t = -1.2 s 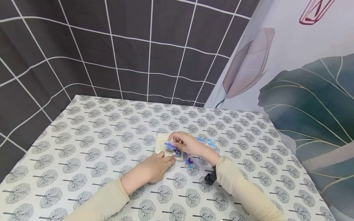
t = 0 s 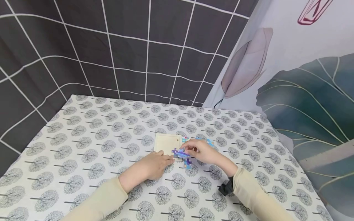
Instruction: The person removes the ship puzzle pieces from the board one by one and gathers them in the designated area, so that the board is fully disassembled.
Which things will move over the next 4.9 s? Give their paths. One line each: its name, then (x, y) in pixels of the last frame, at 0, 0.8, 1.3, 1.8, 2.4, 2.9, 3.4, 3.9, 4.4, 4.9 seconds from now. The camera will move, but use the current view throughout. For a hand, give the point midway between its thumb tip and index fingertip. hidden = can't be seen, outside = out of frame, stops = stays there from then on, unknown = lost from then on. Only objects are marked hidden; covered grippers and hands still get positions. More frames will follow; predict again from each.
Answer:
long blue-purple puzzle piece: (181, 154) (192, 160) (198, 163) (202, 165) stops
right hand: (185, 151) (195, 157) (201, 160) (204, 163) (204, 164) (204, 164) (203, 164) (204, 164) (200, 159) (191, 154)

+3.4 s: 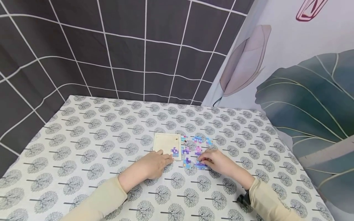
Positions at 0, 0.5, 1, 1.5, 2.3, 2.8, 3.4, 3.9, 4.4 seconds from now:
right hand: (203, 163) (203, 163) (200, 158) (190, 153) (176, 153) stops

